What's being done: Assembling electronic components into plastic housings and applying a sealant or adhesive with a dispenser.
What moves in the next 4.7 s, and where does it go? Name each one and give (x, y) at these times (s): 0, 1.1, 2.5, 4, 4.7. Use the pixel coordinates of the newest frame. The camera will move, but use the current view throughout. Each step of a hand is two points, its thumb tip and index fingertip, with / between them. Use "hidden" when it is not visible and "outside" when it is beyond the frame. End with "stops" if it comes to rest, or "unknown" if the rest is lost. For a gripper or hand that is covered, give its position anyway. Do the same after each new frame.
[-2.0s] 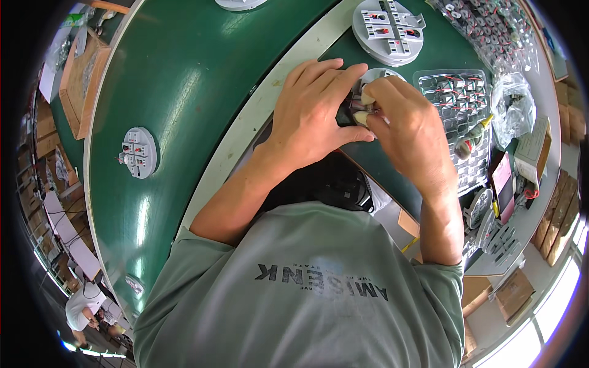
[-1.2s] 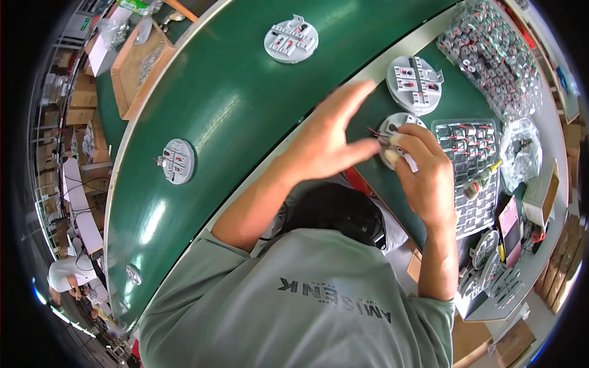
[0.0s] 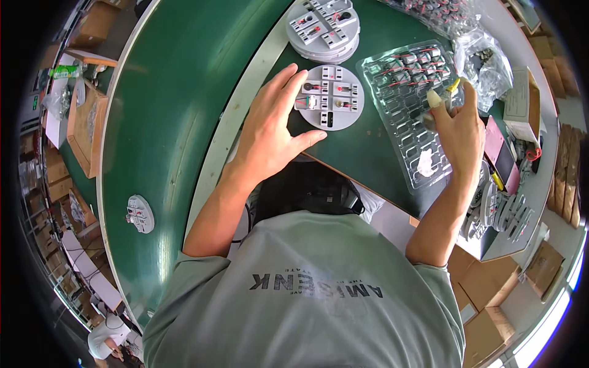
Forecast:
round gray plastic housing: (330, 98) (338, 103) (342, 98) (319, 115) (320, 110)
glue dispenser with yellow nozzle: (440, 106) (372, 100) (432, 107) stops
left hand: (317, 131)/(306, 72) (331, 129)/(311, 64) (349, 108)/(344, 100) (300, 99)/(298, 97) (302, 88)/(303, 95)
right hand: (435, 98)/(461, 85) (340, 105)/(355, 86) (377, 130)/(407, 86) (470, 56)/(474, 55) (475, 55)/(479, 56)

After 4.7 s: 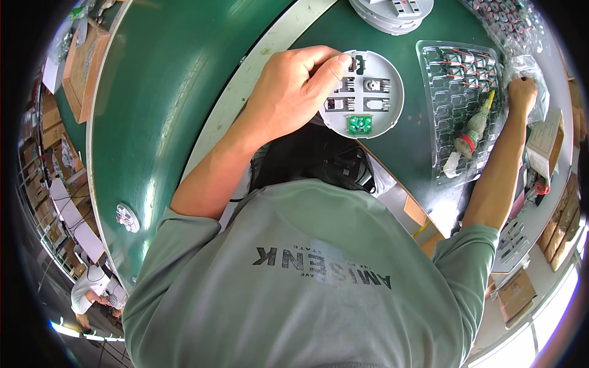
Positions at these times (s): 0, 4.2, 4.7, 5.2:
round gray plastic housing: (360, 94) (168, 61) (160, 81) (147, 93)
left hand: (346, 63)/(340, 68) (203, 63)/(189, 41) (188, 77)/(179, 58) (178, 77)/(163, 59)

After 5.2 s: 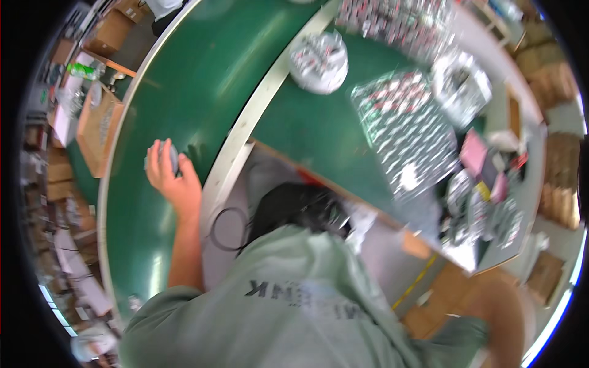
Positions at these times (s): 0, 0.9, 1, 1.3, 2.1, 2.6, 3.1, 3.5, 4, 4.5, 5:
round gray plastic housing: (166, 160) (161, 188) stops
round gray plastic housing: (318, 60) (324, 77) (326, 77) (318, 117) (323, 137) (327, 133) (331, 138) stops
round gray plastic housing: hidden (312, 1) (312, 1) (312, 1) (312, 1) (312, 1) (312, 1) (312, 1) (301, 37) (343, 59) (339, 59)
glue dispenser with yellow nozzle: hidden (442, 125) (444, 129) (469, 154) (438, 145) stops
left hand: (184, 155)/(172, 138) (341, 63)/(339, 59) (335, 49)/(334, 49) (302, 81)/(302, 81) (296, 131)/(303, 119) (302, 129)/(309, 120) (307, 131)/(312, 123) (300, 107)/(294, 88) (311, 59)/(295, 20) (344, 84)/(350, 41) (341, 177)/(345, 159)
right hand: (472, 347)/(480, 346) (420, 149)/(420, 143) (422, 148)/(422, 140) (442, 150)/(440, 142) (431, 162)/(426, 172) (455, 81)/(460, 84) (457, 89)/(461, 91) (460, 92)/(462, 96) (455, 89)/(456, 90) (464, 87)/(465, 88) (352, 173)/(359, 157)

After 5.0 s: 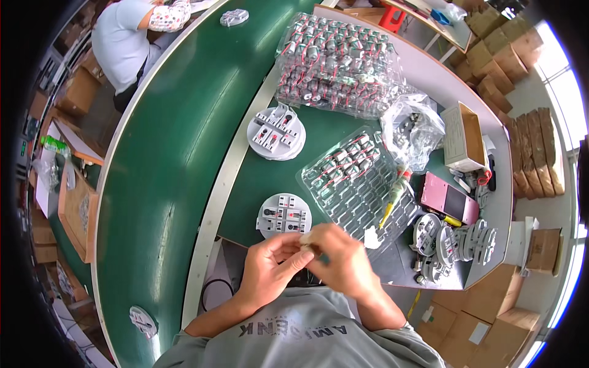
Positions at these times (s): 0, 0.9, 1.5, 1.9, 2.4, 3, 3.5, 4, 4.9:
glue dispenser with yellow nozzle: (397, 192) (397, 192) (397, 192) (397, 192) (397, 192) (397, 192) (397, 192) (397, 192) (372, 207)
small motor with red and black wires: hidden hidden hidden (381, 154) (390, 163) (273, 229) (274, 228) stops
left hand: (303, 253)/(303, 234) (286, 256)/(266, 228) (293, 243)/(271, 204) (298, 239)/(273, 200) (295, 237)/(269, 199) (290, 242)/(264, 196) (291, 241)/(270, 198) (293, 240)/(270, 200) (295, 239)/(273, 202)
right hand: (312, 247)/(315, 232) (303, 231)/(304, 223) (336, 200)/(339, 187) (383, 159)/(379, 141) (392, 173)/(391, 157) (290, 235)/(283, 226) (291, 229)/(284, 223) (331, 206)/(332, 194) (358, 209)/(363, 190)

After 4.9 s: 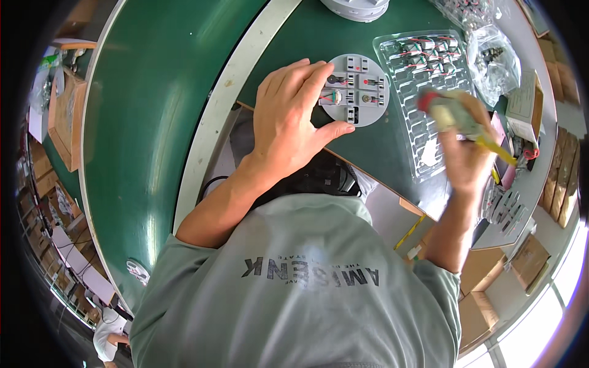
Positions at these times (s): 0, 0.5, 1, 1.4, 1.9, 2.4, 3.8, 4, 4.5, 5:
glue dispenser with yellow nozzle: (458, 120) (359, 103) (408, 101) (462, 114) (446, 106) stops
left hand: (344, 126)/(332, 67) (343, 120)/(328, 60) (347, 121)/(332, 65) (347, 121)/(333, 65) (349, 122)/(337, 53) (347, 127)/(336, 56) (355, 129)/(339, 59) (357, 131)/(342, 60) (357, 130)/(343, 61) (344, 132)/(340, 60)
right hand: (438, 115)/(449, 96) (339, 109)/(351, 82) (373, 96)/(385, 85) (452, 91)/(438, 113) (400, 104)/(402, 91) (373, 107)/(371, 95) (382, 107)/(376, 97) (381, 110)/(379, 99) (379, 112)/(375, 99) (469, 90)/(479, 79)

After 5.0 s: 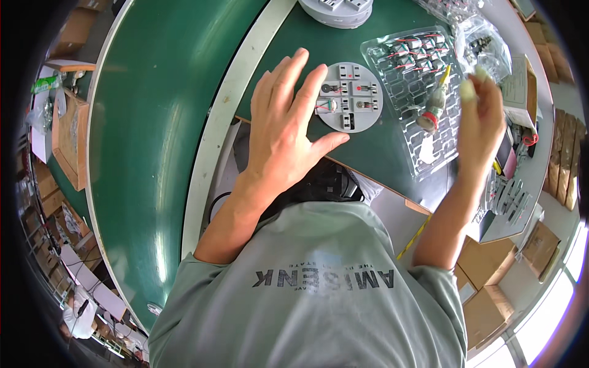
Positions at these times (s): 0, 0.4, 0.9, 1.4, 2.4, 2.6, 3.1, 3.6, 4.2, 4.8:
round gray plastic housing: (348, 98) (337, 129) (312, 113) (310, 116) (308, 117) (308, 117) (306, 116) (116, 91) (134, 100) (134, 100)
round gray plastic housing: outside outside outside outside outside outside outside outside (200, 29) (331, 97)
left hand: (338, 139)/(325, 70) (323, 162)/(337, 126) (289, 89)/(294, 96) (291, 89)/(298, 92) (290, 88)/(297, 97) (288, 86)/(298, 98) (286, 90)/(297, 98) (134, 96)/(122, 90) (195, 9)/(192, 11) (298, 92)/(294, 81)
right hand: (457, 82)/(466, 69) (467, 35)/(473, 36) (473, 35)/(475, 34) (476, 38)/(476, 36) (481, 36)/(485, 37) (481, 38)/(485, 38) (482, 36)/(484, 36) (480, 42)/(484, 41) (495, 55)/(495, 52) (357, 115)/(363, 104)

